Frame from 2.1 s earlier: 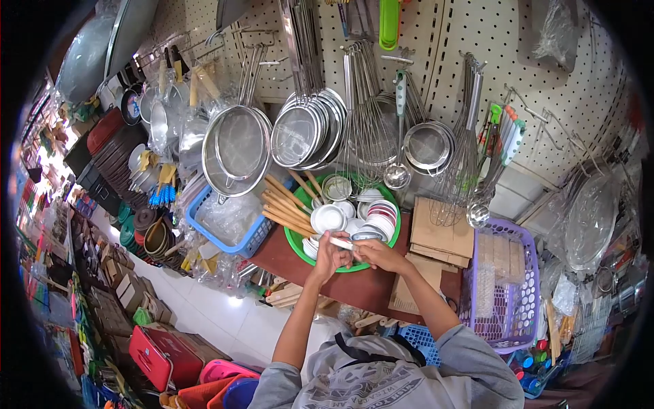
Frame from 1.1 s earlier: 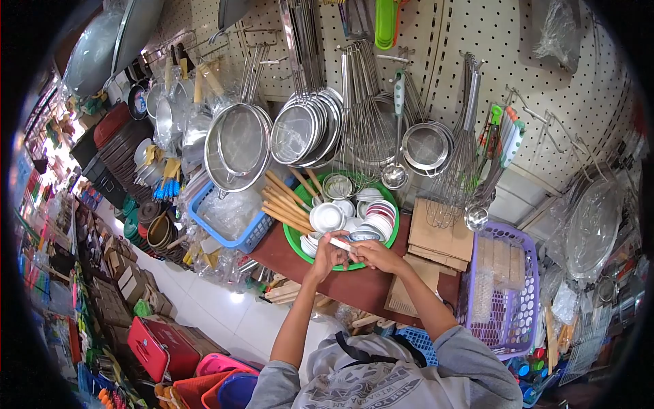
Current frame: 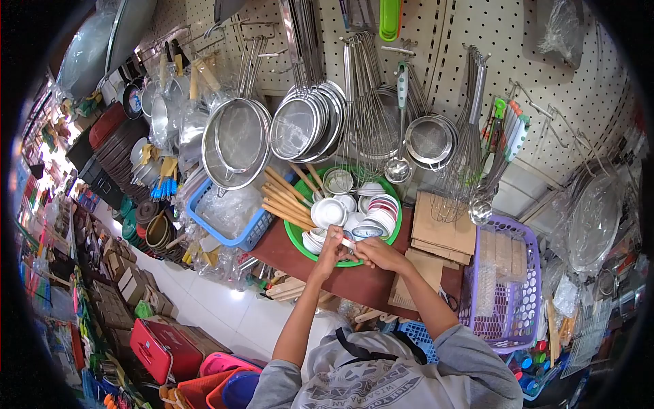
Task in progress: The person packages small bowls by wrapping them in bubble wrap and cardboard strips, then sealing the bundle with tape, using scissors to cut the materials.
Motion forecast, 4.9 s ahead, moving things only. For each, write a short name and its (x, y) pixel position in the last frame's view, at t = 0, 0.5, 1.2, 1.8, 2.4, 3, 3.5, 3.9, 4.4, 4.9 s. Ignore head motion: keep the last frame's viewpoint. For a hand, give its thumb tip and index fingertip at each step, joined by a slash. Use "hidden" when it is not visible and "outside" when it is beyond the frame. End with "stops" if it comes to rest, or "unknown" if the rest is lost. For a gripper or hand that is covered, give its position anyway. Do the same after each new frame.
roll of clear tape: (347, 244) (348, 244) (352, 247) (353, 247) (356, 253) (358, 256) (368, 265) (389, 284) (404, 321) (401, 333)
left hand: (340, 233)/(344, 234) (340, 232)/(342, 237) (346, 235)/(347, 238) (344, 234)/(349, 241) (349, 236)/(353, 244) (349, 234)/(354, 246) (359, 242)/(360, 245) (388, 267)/(381, 261) (407, 320)/(407, 321) (405, 321)/(407, 324)
right hand: (357, 246)/(368, 258) (358, 248)/(368, 257) (360, 250)/(372, 260) (360, 255)/(367, 268) (359, 262)/(359, 269) (369, 261)/(369, 258) (381, 269)/(384, 264) (403, 283)/(408, 279) (414, 310)/(415, 304) (411, 317)/(415, 310)

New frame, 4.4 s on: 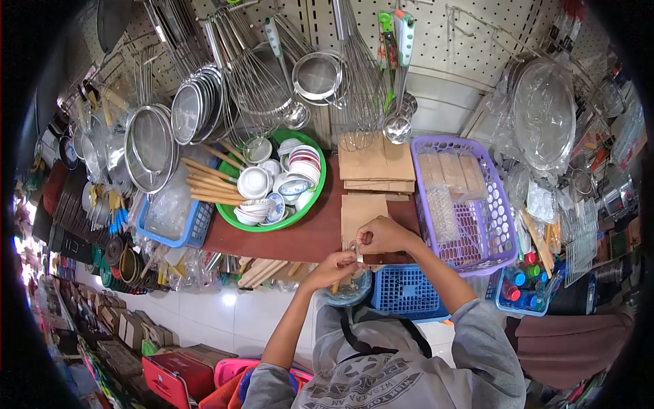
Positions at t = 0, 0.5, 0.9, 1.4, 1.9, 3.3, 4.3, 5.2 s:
roll of clear tape: (357, 266) (360, 280) (364, 276) (365, 272) (364, 270) (361, 272) (352, 273) (350, 273)
small cardboard box: (364, 216) (364, 216) (364, 216) (364, 216) (364, 216) (359, 220) (347, 218) (348, 218)
left hand: (359, 265)/(361, 266) (360, 266)/(365, 269) (362, 261)/(363, 259) (364, 259)/(363, 253) (363, 257)/(364, 253) (359, 260)/(362, 255) (350, 257)/(349, 248) (349, 256)/(349, 248)
right hand: (362, 252)/(363, 246) (363, 260)/(366, 252) (369, 255)/(372, 248) (372, 251)/(372, 246) (370, 250)/(372, 246) (372, 254)/(366, 247) (357, 246)/(350, 243) (357, 246)/(351, 243)

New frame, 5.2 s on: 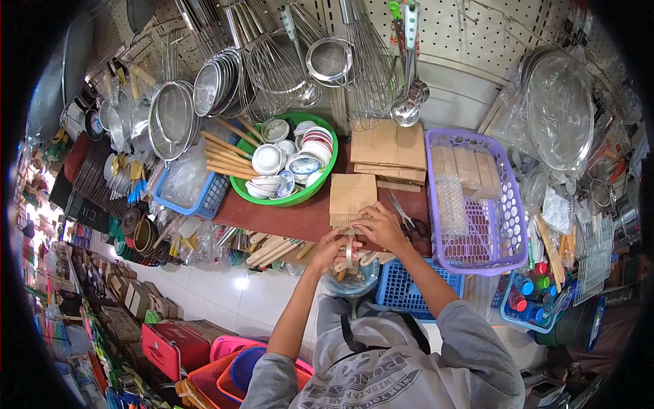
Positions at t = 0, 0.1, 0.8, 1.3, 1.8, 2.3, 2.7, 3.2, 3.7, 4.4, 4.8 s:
black-handled scissors: (408, 219) (408, 219) (408, 219) (406, 222) (382, 231) (390, 217) (332, 234) (330, 234) (332, 230) (358, 231) (376, 241)
right hand: (359, 228)/(353, 224) (358, 228)/(354, 224) (371, 227)/(359, 219) (397, 239)/(405, 221) (376, 246)/(393, 229) (384, 227)/(394, 217) (361, 232)/(347, 221) (360, 230)/(345, 222) (360, 229)/(346, 219) (363, 246)/(371, 232) (378, 255)/(389, 246)

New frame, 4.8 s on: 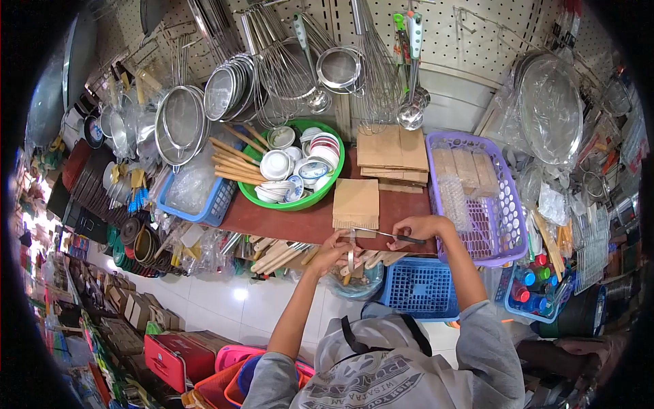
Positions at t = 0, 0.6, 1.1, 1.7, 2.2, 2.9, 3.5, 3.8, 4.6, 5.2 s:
roll of clear tape: (350, 259) (350, 260) (350, 260) (350, 261) (350, 260) (316, 245) (319, 218) (320, 215) stops
black-handled scissors: (391, 236) (389, 239) (384, 237) (384, 239) (384, 239) (388, 239) (398, 218) (391, 217) (399, 236) (399, 236)
left hand: (353, 245)/(352, 232) (354, 244)/(350, 232) (353, 244)/(346, 230) (353, 246)/(345, 232) (353, 245)/(345, 232) (323, 246)/(322, 232) (331, 230)/(325, 216) (331, 229)/(328, 215) (337, 227)/(334, 201) (337, 221)/(335, 213)
right hand: (391, 251)/(399, 243) (394, 251)/(398, 248) (384, 248)/(391, 246) (381, 249)/(388, 248) (381, 250)/(389, 248) (385, 249)/(383, 247) (394, 232)/(406, 230) (388, 234)/(400, 224) (381, 221)/(380, 192) (376, 210)/(372, 192)

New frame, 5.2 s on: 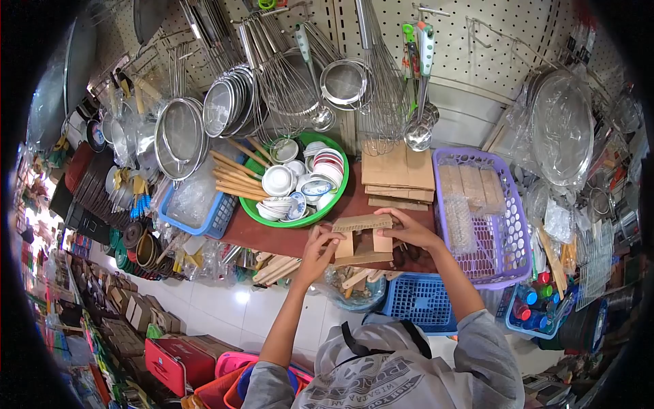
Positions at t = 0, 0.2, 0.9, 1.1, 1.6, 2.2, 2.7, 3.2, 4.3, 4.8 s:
small cardboard box: (363, 239) (370, 236) (376, 219) (379, 215) (375, 195) (379, 192) (377, 192) (380, 196) (450, 229) (442, 230)
left hand: (340, 244)/(338, 235) (351, 255)/(348, 237) (361, 225)/(346, 201) (364, 218)/(351, 192) (357, 190)/(357, 179) (364, 181)/(363, 176) (362, 180)/(363, 175) (364, 184)/(366, 178) (415, 239)/(444, 232) (408, 244)/(426, 242)
right hand: (380, 234)/(376, 214) (387, 231)/(382, 215) (409, 200)/(392, 200) (397, 207)/(392, 198) (386, 193)/(388, 183) (382, 183)/(391, 171) (377, 189)/(386, 177) (390, 181)/(395, 179) (480, 230)/(474, 219) (457, 234)/(461, 221)

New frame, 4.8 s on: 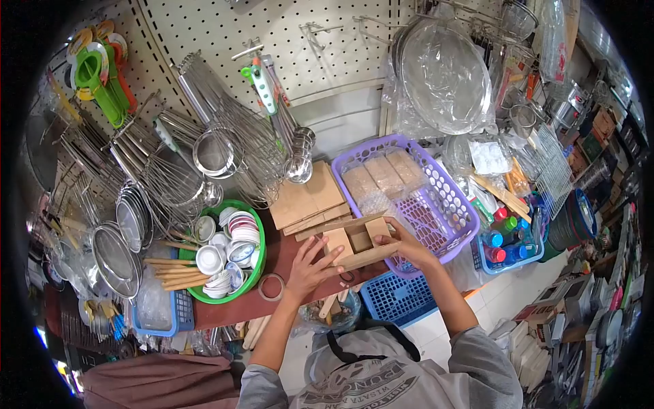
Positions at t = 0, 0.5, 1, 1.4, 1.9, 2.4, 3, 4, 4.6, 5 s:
small cardboard box: (361, 241) (332, 250) (274, 261) (250, 275) (222, 277) (216, 280) (232, 276) (241, 275) (235, 272) (226, 288)
blue-and-white oval dish: (241, 252) (241, 252) (241, 252) (241, 252) (241, 252) (240, 252) (242, 269) (249, 279) (229, 277) (235, 283)
left hand: (335, 270)/(346, 262) (305, 260)/(294, 244) (234, 257)/(267, 250) (232, 266)/(244, 250) (198, 267)/(212, 254) (192, 268)/(206, 256) (213, 265)/(222, 256) (218, 266)/(231, 254) (212, 265)/(226, 256) (195, 277)/(214, 267)
right hand: (375, 239)/(378, 221) (345, 253)/(348, 228) (279, 270)/(293, 242) (255, 285)/(266, 256) (247, 258)/(244, 247) (239, 258)/(238, 251) (223, 264)/(232, 255) (240, 275)/(243, 267) (220, 275)/(222, 268) (247, 240)/(249, 234)

